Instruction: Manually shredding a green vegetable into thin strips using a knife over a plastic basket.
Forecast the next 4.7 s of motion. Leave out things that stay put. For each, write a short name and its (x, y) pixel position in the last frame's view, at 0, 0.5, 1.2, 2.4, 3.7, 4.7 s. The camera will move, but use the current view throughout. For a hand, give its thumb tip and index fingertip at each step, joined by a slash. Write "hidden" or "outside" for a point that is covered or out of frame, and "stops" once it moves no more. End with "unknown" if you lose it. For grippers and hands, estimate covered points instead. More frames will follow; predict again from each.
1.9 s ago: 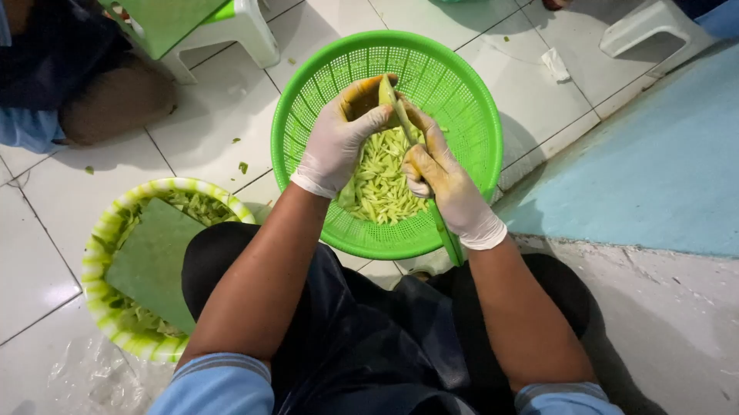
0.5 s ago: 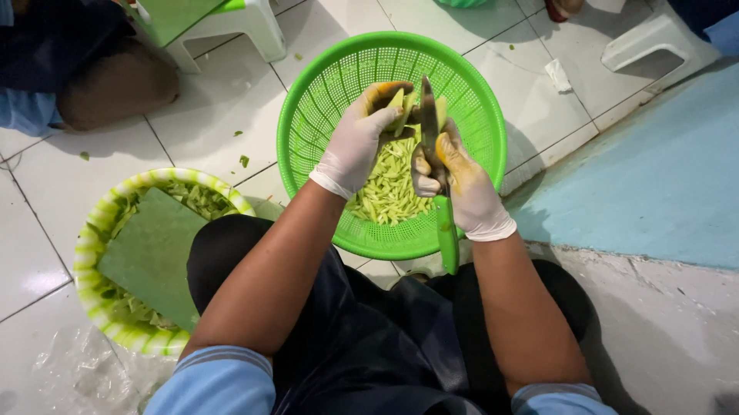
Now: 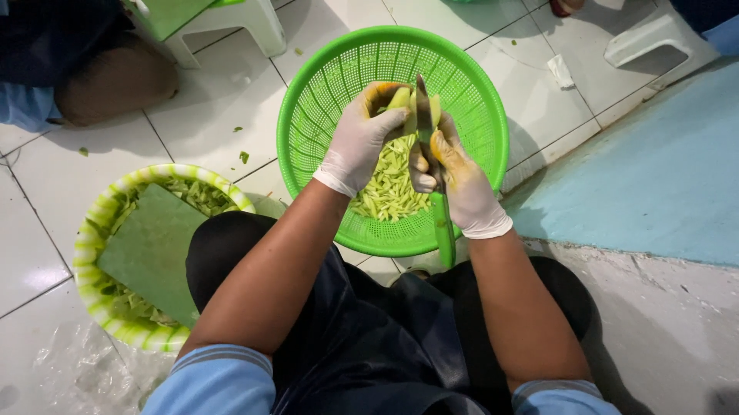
left hand: (413, 111)/(406, 85) (415, 118)/(408, 101) (420, 115)/(409, 100) (397, 109)/(397, 90) (421, 103)/(414, 83) (400, 105)/(397, 115)
right hand: (437, 132)/(421, 107) (435, 135)/(422, 106) (427, 136)/(415, 109) (440, 129)/(427, 107) (433, 139)/(421, 114) (442, 137)/(430, 127)

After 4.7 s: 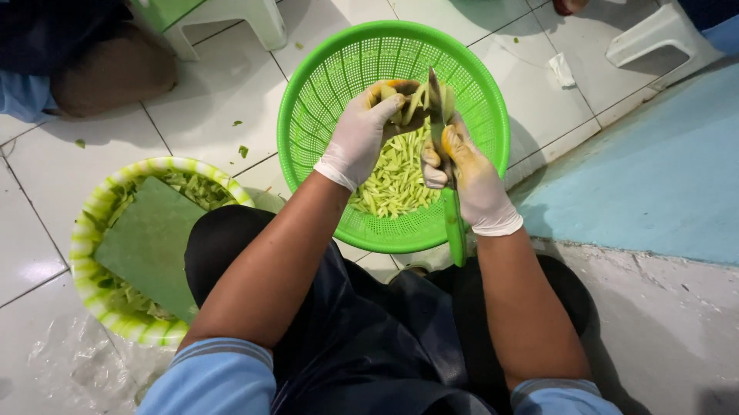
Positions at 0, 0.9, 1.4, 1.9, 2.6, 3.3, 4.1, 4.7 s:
small pale green vegetable wedge: (402, 104) (398, 104) (401, 108) (396, 103) (400, 109) (400, 98) (410, 86) (416, 99)
left hand: (403, 100)/(400, 109) (421, 106)/(412, 91) (431, 112)/(422, 95) (423, 100)/(416, 88) (422, 99)/(417, 88) (409, 94)/(409, 70) (419, 95)/(417, 78) (436, 103)/(424, 83)
right hand: (446, 132)/(433, 122) (437, 128)/(424, 100) (441, 131)/(431, 104) (436, 131)/(426, 103) (434, 127)/(427, 103) (436, 132)/(418, 105) (438, 137)/(424, 101) (439, 130)/(429, 107)

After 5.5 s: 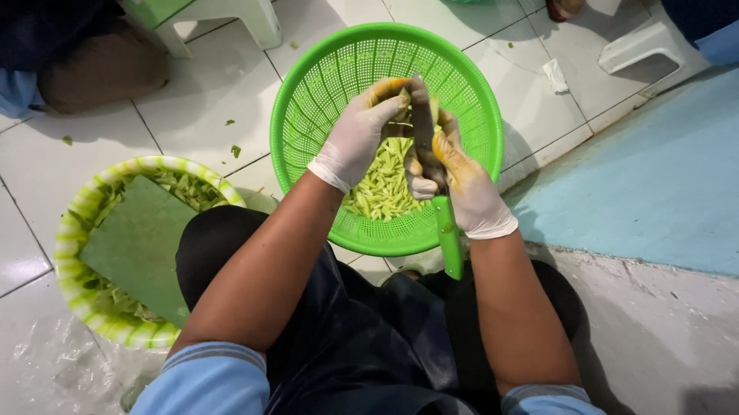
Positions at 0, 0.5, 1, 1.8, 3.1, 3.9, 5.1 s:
small pale green vegetable wedge: (403, 100) (406, 100) (405, 102) (399, 109) (394, 100) (407, 99) (415, 121)
left hand: (413, 100)/(420, 86) (408, 103)/(407, 97) (408, 103)/(410, 101) (401, 115)/(406, 112) (401, 98)/(410, 90) (405, 99)/(417, 82) (425, 129)/(423, 113)
right hand: (439, 133)/(425, 112) (456, 124)/(423, 149) (431, 136)/(420, 105) (427, 134)/(422, 103) (441, 132)/(434, 104) (431, 139)/(420, 106) (428, 138)/(432, 122)

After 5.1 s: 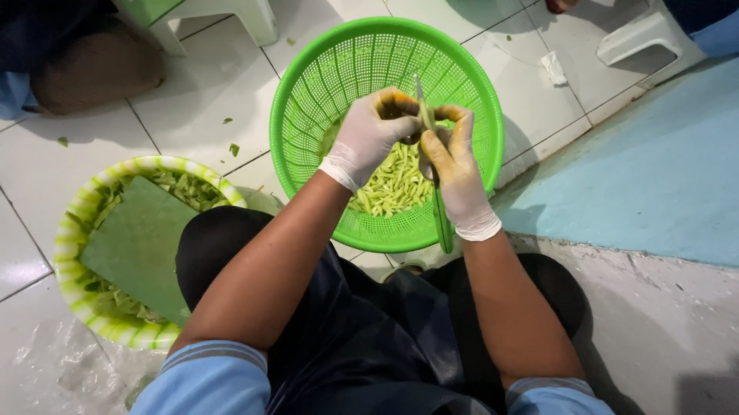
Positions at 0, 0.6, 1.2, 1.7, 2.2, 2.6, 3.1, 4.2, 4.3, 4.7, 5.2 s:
green-handled kitchen knife: (434, 165) (428, 169) (432, 168) (458, 168) (473, 135) (480, 135) (470, 151) (428, 172) (424, 174) (427, 171) (430, 172)
small pale green vegetable wedge: (418, 116) (405, 99) (410, 110) (441, 110) (457, 116) (464, 114) (487, 87) hidden hidden hidden hidden
large pale green vegetable chunk: (331, 138) (331, 138) (331, 138) (331, 138) (331, 138) (352, 151) (422, 101) (377, 90) (378, 93) (398, 94) (402, 89)
left hand: (428, 123)/(426, 108) (406, 102)/(412, 85) (407, 110)/(416, 100) (405, 115)/(409, 104) (353, 193)/(350, 179) (346, 183)/(350, 171) (401, 94)/(413, 90) (350, 52)/(401, 43) (351, 55)/(403, 45) (372, 69)/(412, 48) (448, 129)/(419, 44)
right hand: (432, 133)/(436, 116) (415, 141)/(418, 96) (415, 137)/(415, 111) (444, 125)/(439, 103) (456, 122)/(463, 92) (462, 120)/(464, 89) (483, 106)/(451, 84) (429, 148)/(413, 112) (420, 154)/(410, 112) (429, 148)/(414, 110) (438, 156)/(427, 117)

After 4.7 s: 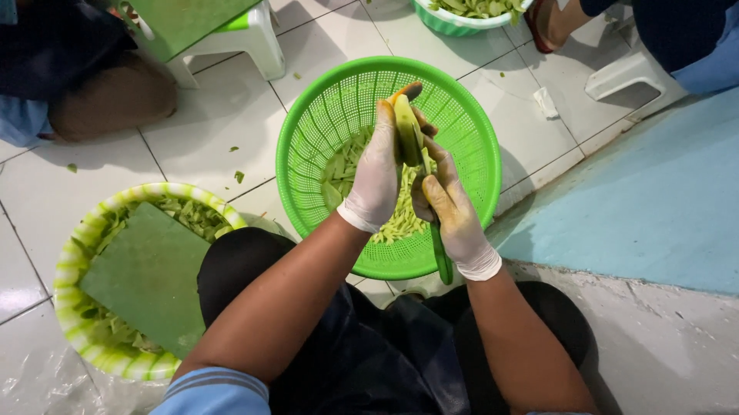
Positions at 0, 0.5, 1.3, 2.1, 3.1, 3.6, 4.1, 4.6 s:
green-handled kitchen knife: (431, 198) (433, 199) (428, 201) (421, 213) (409, 213) (419, 201) (423, 200) (429, 187)
large pale green vegetable chunk: (408, 129) (414, 128) (415, 133) (390, 144) (387, 153) (391, 169) (403, 162) (414, 149)
left hand: (379, 104)/(416, 85) (451, 160)/(423, 82) (433, 136)/(438, 98) (362, 94)/(389, 114) (371, 99)/(384, 118) (385, 116)/(399, 135) (381, 104)/(416, 121) (437, 155)/(422, 119)
right hand: (433, 177)/(418, 142) (442, 185)/(431, 148) (428, 177)/(417, 153) (422, 188)/(401, 156) (399, 204)/(397, 150) (402, 191)/(402, 140) (413, 172)/(408, 135) (421, 172)/(440, 126)

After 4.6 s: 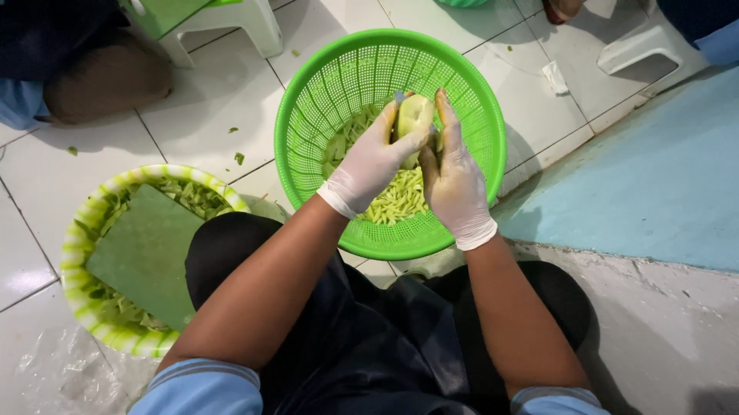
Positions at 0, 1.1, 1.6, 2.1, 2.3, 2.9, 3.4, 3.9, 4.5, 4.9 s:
green-handled kitchen knife: (428, 164) (443, 172) (440, 173) (423, 170) (425, 165) (418, 172) (428, 165) (416, 172) (430, 159) (418, 170)
large pale green vegetable chunk: (413, 124) (389, 120) (395, 123) (402, 118) (405, 117) (391, 110) (402, 125) (382, 107) (401, 127) (386, 111)
left hand: (437, 130)/(421, 92) (388, 96)/(410, 100) (391, 99)/(411, 113) (397, 100)/(407, 113) (404, 113)/(407, 122) (382, 98)/(390, 100) (404, 111)/(407, 118) (371, 92)/(382, 99) (397, 116)/(402, 121) (375, 103)/(387, 105)
right hand: (421, 148)/(440, 98) (443, 140)/(431, 107) (445, 144)/(427, 116) (416, 150)/(420, 107) (422, 143)/(428, 99) (410, 153)/(408, 110) (419, 134)/(419, 97) (408, 155)/(404, 112) (427, 141)/(424, 110) (407, 152)/(405, 108)

